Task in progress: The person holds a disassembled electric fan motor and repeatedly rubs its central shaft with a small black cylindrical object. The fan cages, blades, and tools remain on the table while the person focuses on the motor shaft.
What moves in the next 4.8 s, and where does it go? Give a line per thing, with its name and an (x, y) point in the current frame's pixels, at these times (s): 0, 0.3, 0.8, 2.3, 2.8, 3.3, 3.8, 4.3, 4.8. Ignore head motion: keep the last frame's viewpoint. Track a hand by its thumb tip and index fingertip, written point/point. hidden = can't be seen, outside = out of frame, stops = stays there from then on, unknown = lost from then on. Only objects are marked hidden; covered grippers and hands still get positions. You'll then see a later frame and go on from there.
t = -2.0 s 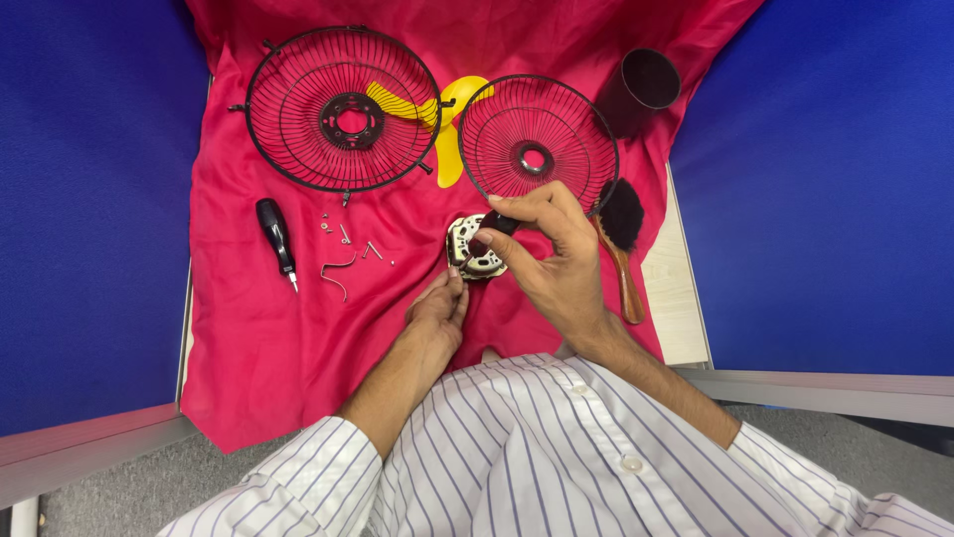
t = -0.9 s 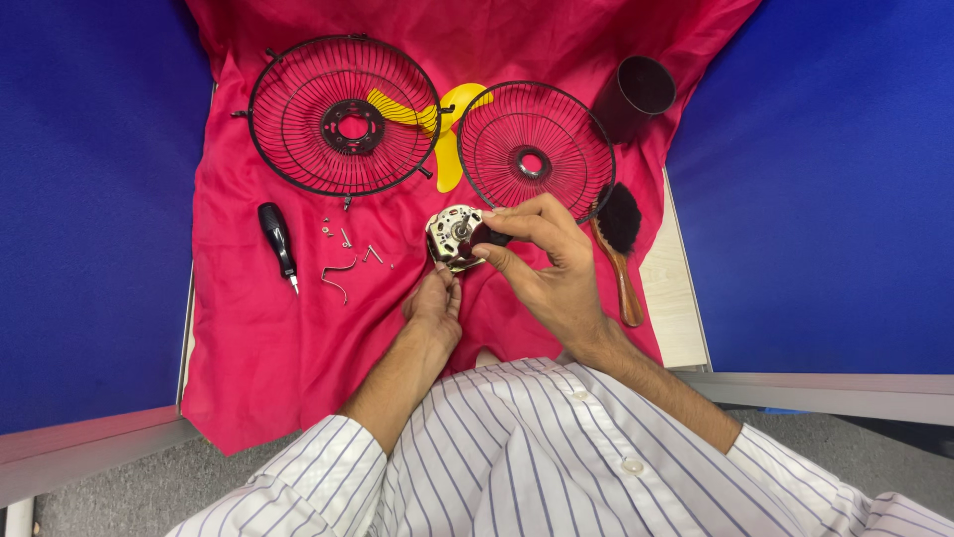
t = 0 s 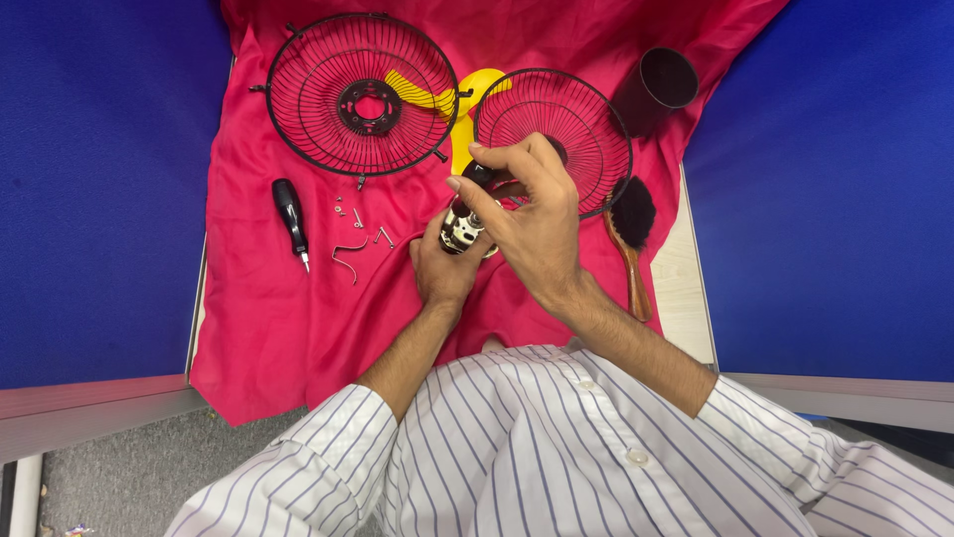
right hand: (458, 184)/(472, 150) (456, 189)/(472, 152) (460, 187)/(470, 150) (485, 175)/(483, 129) (465, 187)/(475, 144) (481, 170)/(479, 124) (461, 186)/(466, 148) (486, 170)/(481, 124) (470, 182)/(476, 147)

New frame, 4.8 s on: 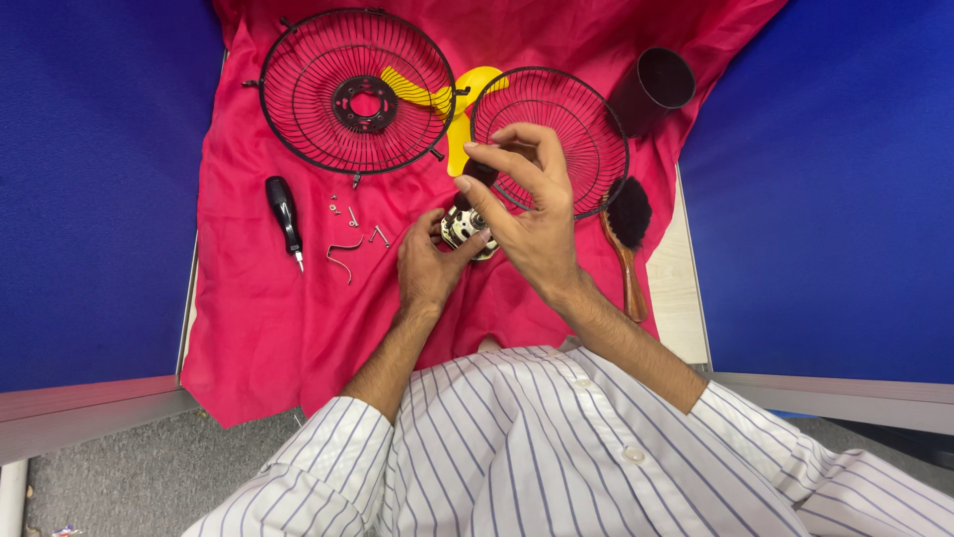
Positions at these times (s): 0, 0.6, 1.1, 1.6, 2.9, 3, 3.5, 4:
right hand: (465, 182)/(471, 147) (472, 179)/(469, 141) (465, 168)/(466, 133) (455, 175)/(456, 136) (466, 172)/(455, 129) (448, 184)/(448, 144) (462, 171)/(458, 131) (469, 171)/(463, 127)

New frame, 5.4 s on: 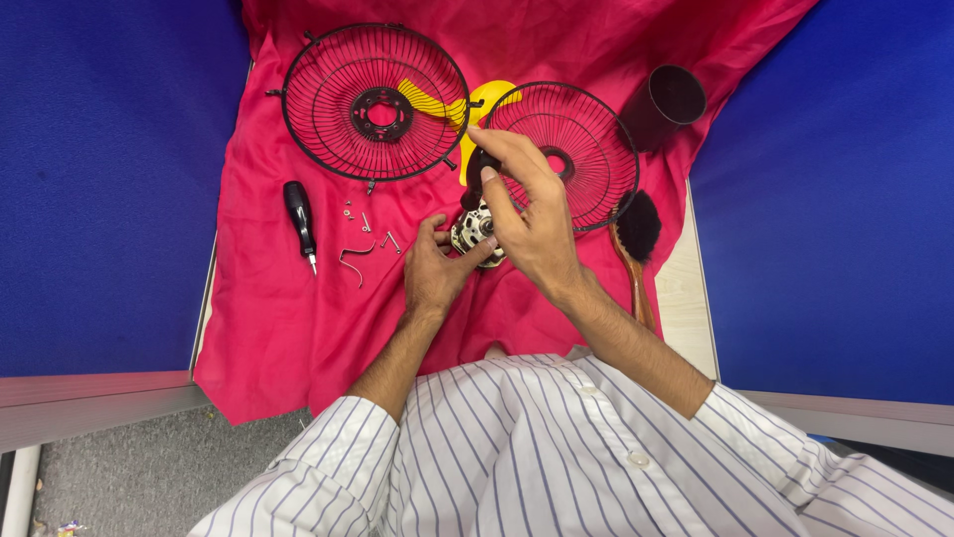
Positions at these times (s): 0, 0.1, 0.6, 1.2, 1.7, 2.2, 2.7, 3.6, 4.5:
right hand: (484, 177)/(473, 133) (465, 187)/(469, 143) (465, 181)/(462, 138) (463, 187)/(464, 142) (475, 176)/(468, 137) (478, 174)/(468, 132) (464, 182)/(464, 144) (481, 174)/(472, 131) (469, 187)/(468, 150)

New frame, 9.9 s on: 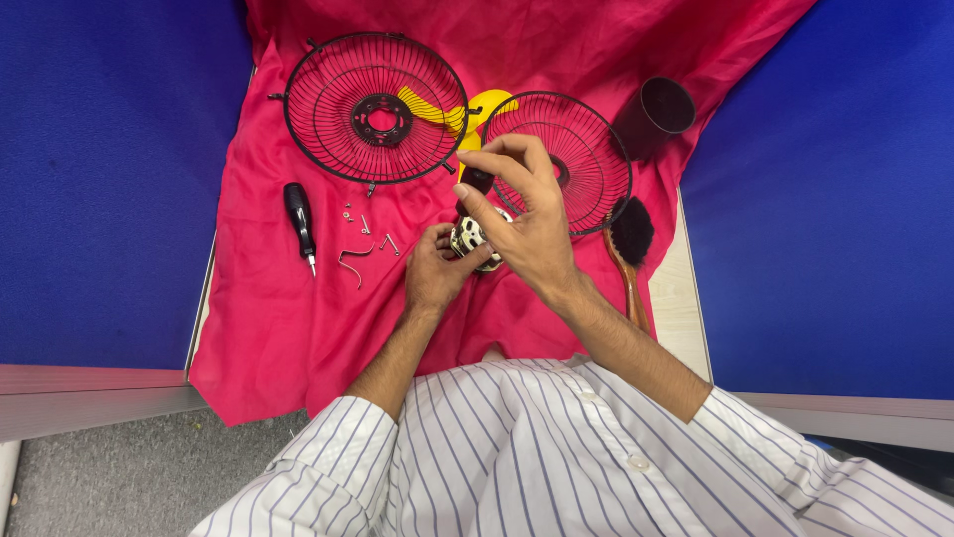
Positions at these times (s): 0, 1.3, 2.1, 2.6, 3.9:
right hand: (466, 192)/(466, 157) (477, 185)/(468, 139) (483, 175)/(473, 134) (460, 193)/(468, 140) (472, 175)/(467, 136)

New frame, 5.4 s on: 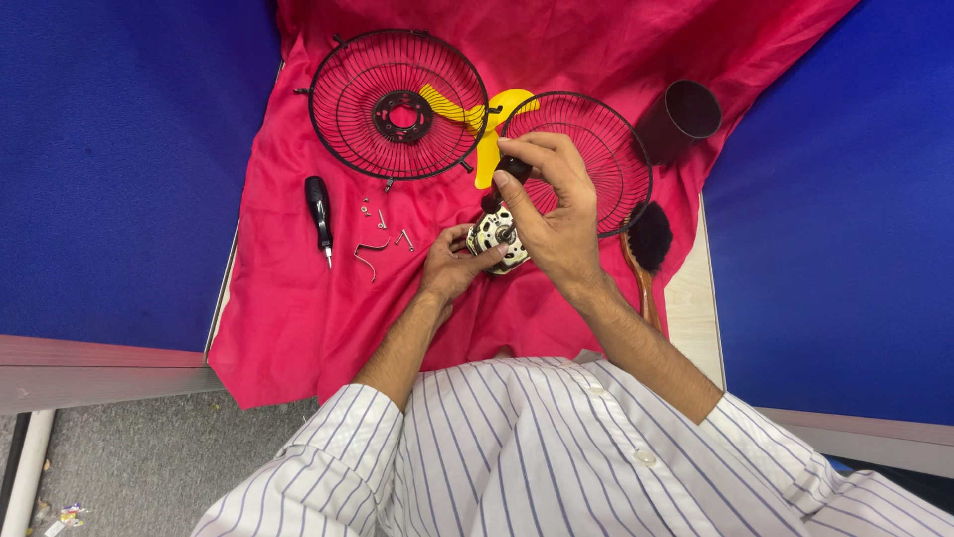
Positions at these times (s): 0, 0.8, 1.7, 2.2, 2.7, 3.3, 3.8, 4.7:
black-handled screwdriver: (510, 173) (537, 173) (520, 185) (511, 176) (514, 170) (505, 165) (496, 178) (491, 165)
right hand: (499, 177)/(502, 142) (538, 163)/(545, 135) (511, 186)/(517, 155) (509, 178)/(509, 141) (499, 174)/(502, 141) (491, 182)/(500, 139) (482, 187)/(480, 152) (470, 170)/(473, 134)

